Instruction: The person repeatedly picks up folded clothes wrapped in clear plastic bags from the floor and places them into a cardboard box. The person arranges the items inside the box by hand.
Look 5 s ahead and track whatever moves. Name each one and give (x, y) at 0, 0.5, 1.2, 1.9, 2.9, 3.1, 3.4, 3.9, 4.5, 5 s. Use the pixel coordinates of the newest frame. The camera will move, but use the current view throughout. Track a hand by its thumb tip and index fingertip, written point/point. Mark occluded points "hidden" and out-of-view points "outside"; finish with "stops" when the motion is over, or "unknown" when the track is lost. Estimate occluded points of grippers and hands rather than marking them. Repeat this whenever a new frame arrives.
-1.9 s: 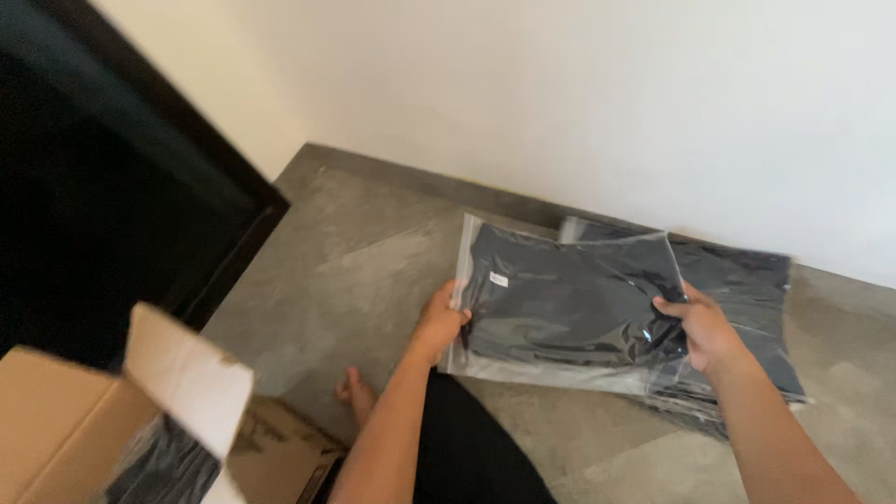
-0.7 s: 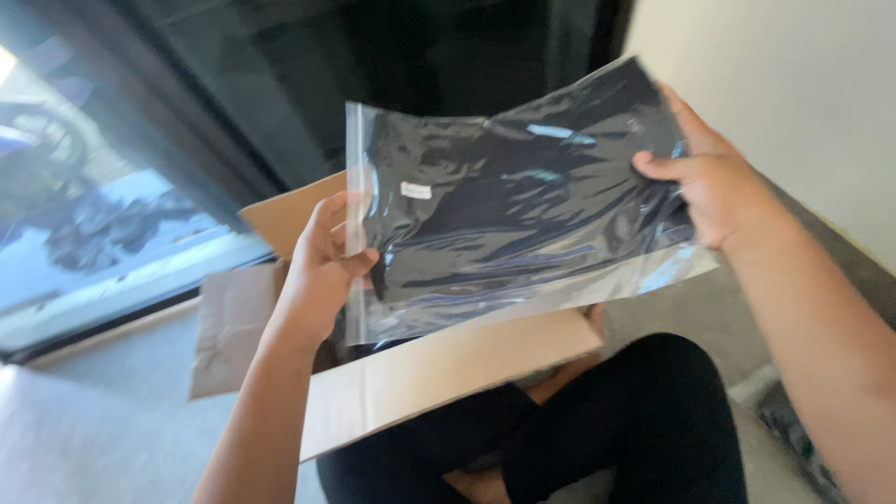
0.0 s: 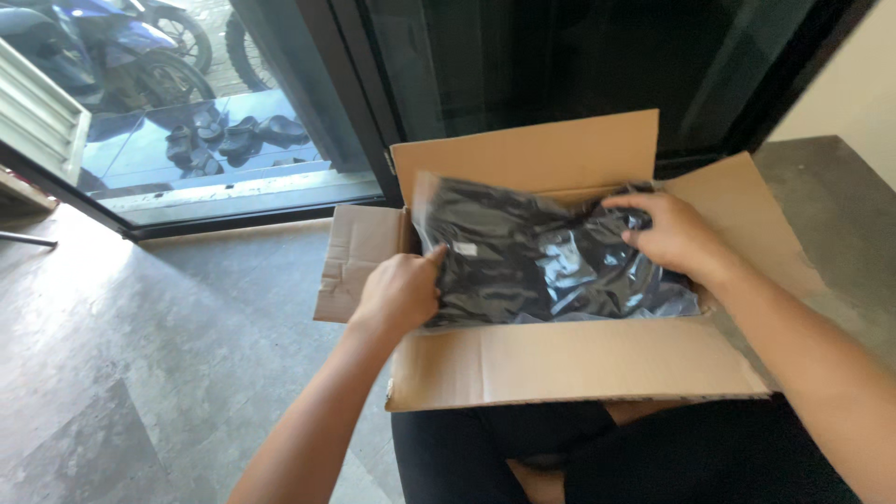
black garment in clear plastic bag: (549, 260) (541, 273) (535, 279) (538, 296) (525, 272) (521, 269) (495, 253) stops
left hand: (433, 293)/(443, 250) (467, 329)/(487, 284) (464, 334)/(493, 255) (467, 327)/(498, 284) (485, 312)/(490, 267) (490, 297)/(490, 263) (628, 267)/(622, 220) outside outside outside
right hand: (620, 237)/(607, 203) (618, 310)/(590, 271) (590, 331)/(546, 269) (606, 356)/(541, 285) (574, 311)/(553, 286) (579, 302)/(553, 277) (718, 239)/(708, 218) outside outside outside

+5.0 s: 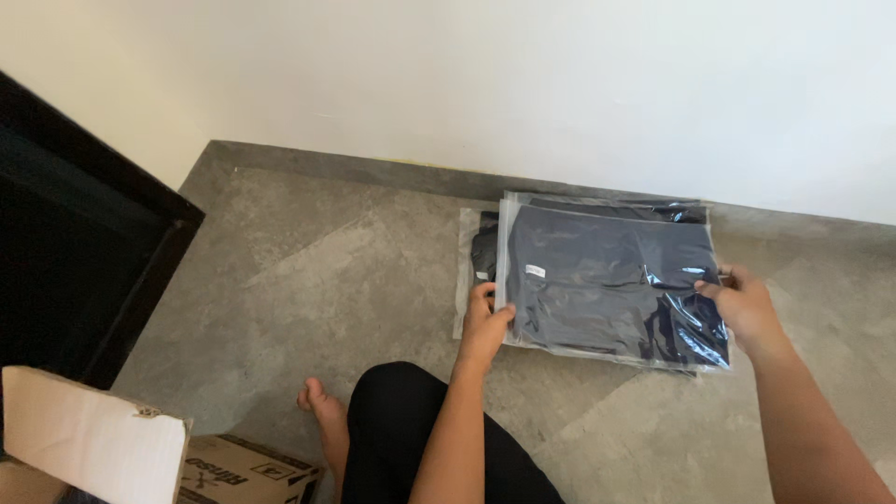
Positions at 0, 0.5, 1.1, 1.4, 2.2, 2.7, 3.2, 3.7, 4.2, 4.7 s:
navy garment in clear plastic bag: (613, 286) (611, 297) (600, 301) (605, 286) (231, 358) outside outside outside outside outside
left hand: (509, 303)/(497, 288) (502, 321)/(505, 298) (499, 292)/(493, 285) (493, 283)/(498, 266) (76, 407)/(31, 345) outside outside outside outside outside
right hand: (698, 285)/(703, 271) (681, 278)/(680, 292) (676, 301)/(671, 268) (685, 285)/(676, 242) (397, 247)/(367, 195) outside outside outside outside outside

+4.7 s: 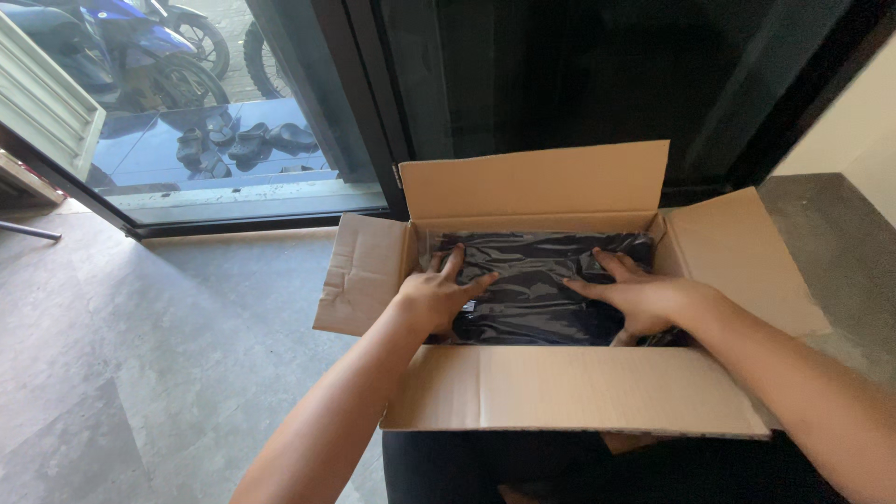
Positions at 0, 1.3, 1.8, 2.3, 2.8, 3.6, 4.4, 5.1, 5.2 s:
navy garment in clear plastic bag: (539, 291) (535, 298) (530, 292) (547, 293) (559, 298) stops
left hand: (448, 339)/(494, 277) (450, 345)/(493, 290) (479, 337)/(487, 298) (514, 307)/(511, 283) (825, 403)/(833, 363) outside outside outside outside
right hand: (617, 356)/(571, 284) (593, 357)/(550, 302) (580, 337)/(559, 308) (594, 315)/(573, 276) outside outside outside outside outside

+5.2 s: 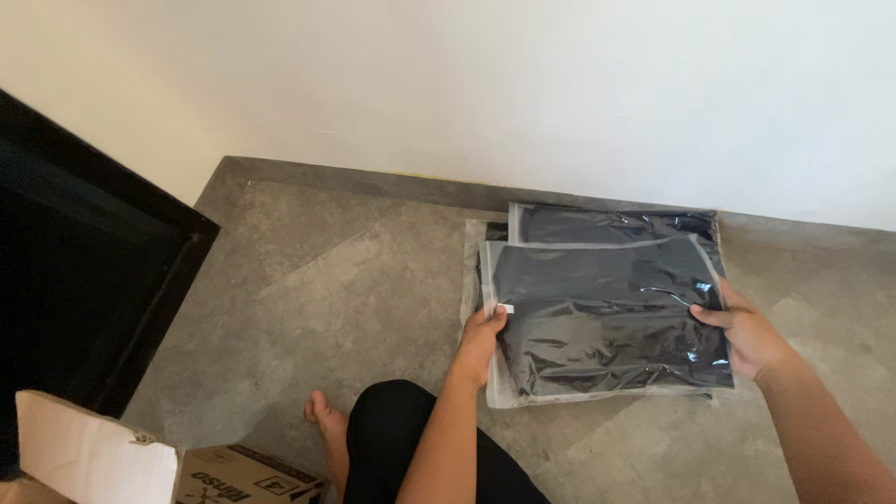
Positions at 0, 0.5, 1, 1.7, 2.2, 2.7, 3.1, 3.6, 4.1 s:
charcoal garment in clear plastic bag: (606, 321) (595, 314) (490, 293) outside outside outside outside outside outside
left hand: (502, 305)/(504, 301) (489, 310)/(490, 289) (382, 323)/(366, 258) outside outside outside outside outside outside
right hand: (690, 310)/(686, 274) (679, 307)/(679, 269) (590, 250)/(580, 213) (167, 420)/(103, 348) outside outside outside outside outside

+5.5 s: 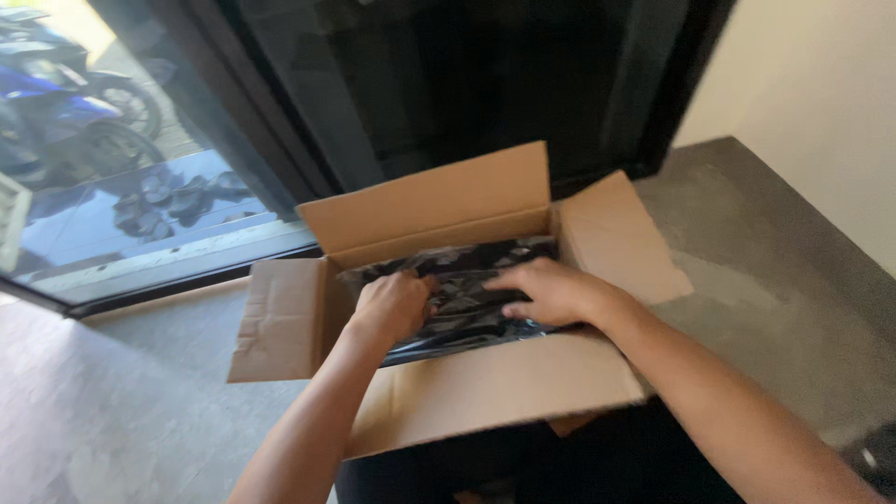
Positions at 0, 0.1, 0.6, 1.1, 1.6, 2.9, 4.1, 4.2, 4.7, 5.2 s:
charcoal garment in clear plastic bag: (462, 298) (473, 302) (437, 279) (437, 279) (437, 279) (437, 279) (437, 279) (437, 279) hidden hidden
navy garment in clear plastic bag: hidden hidden outside outside outside outside (841, 298) (797, 281) (565, 251) (477, 273)
left hand: (434, 310)/(428, 297) (476, 301)/(474, 281) (839, 400)/(850, 369) outside (863, 502)/(863, 491) (878, 483)/(886, 467) (682, 243)/(693, 200) (631, 239)/(645, 191) (421, 273)/(425, 217) (358, 320)/(359, 255)
right hand: (504, 310)/(486, 291) (523, 296)/(505, 272) outside outside outside outside outside outside (691, 240)/(685, 182) (583, 244)/(574, 194)

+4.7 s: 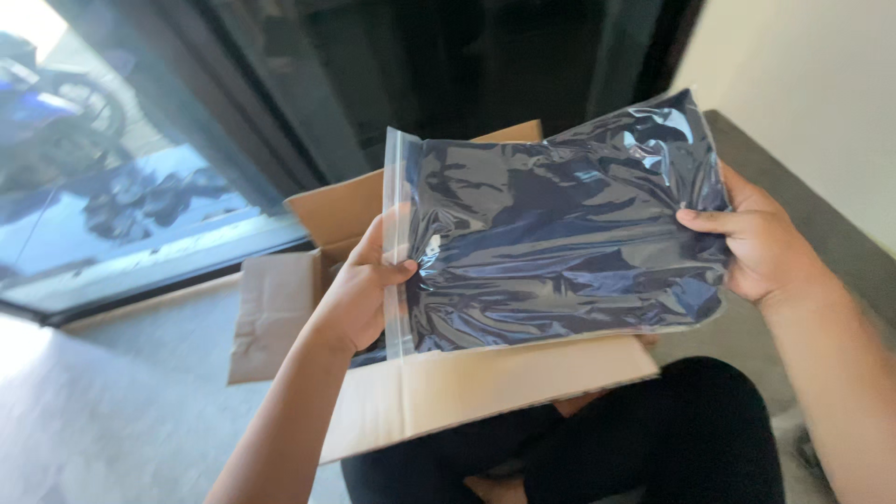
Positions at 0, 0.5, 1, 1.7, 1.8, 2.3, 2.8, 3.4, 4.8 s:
navy garment in clear plastic bag: (557, 238) (479, 261) (475, 272) (468, 276) (470, 277) (460, 279) (469, 283) (463, 283) (470, 273)
left hand: (412, 265)/(413, 207) (349, 314)/(347, 248) (353, 328)/(372, 276) (375, 308)/(374, 318) (381, 312)/(373, 320) (408, 338)/(413, 265) (406, 355)/(425, 277) (411, 348)/(417, 286) (863, 450)/(865, 426)
right hand: (679, 221)/(672, 163) (573, 228)/(562, 179) (539, 234)/(547, 193) (532, 273)/(524, 255) (537, 289)/(527, 276) (539, 305)/(494, 253) (543, 326)/(496, 262) (526, 314)/(487, 268) outside

